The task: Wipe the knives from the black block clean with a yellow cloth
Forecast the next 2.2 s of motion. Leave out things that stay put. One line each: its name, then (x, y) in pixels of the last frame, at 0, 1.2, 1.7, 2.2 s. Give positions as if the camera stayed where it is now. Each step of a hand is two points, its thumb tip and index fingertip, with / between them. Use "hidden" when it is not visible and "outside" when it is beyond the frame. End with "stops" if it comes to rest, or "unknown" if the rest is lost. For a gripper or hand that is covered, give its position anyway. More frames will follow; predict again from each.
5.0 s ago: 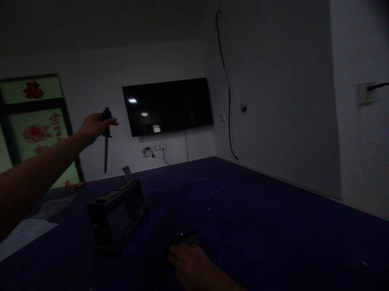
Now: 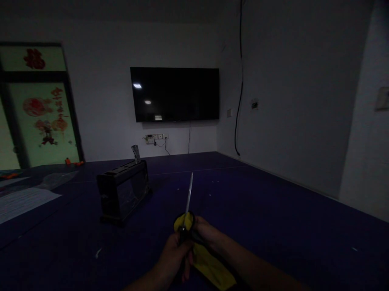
yellow cloth with black trim: (204, 257) (205, 253) (205, 249) (205, 245)
left hand: (195, 237)/(194, 254) (195, 236)/(193, 246) stops
right hand: (182, 226)/(178, 224) (186, 218)/(184, 220) unknown

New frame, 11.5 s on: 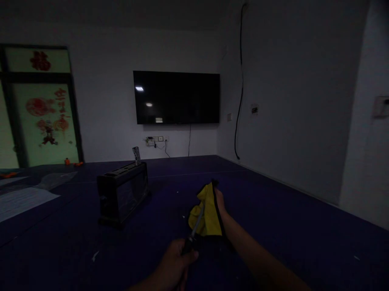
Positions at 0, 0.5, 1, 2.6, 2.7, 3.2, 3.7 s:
yellow cloth with black trim: (207, 213) (208, 211) (209, 212) hidden hidden hidden (215, 215)

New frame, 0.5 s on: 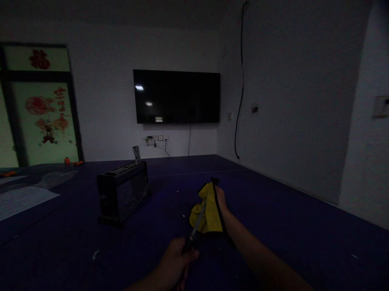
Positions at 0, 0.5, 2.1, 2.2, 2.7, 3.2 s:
yellow cloth with black trim: (208, 210) (209, 211) hidden hidden hidden (215, 214)

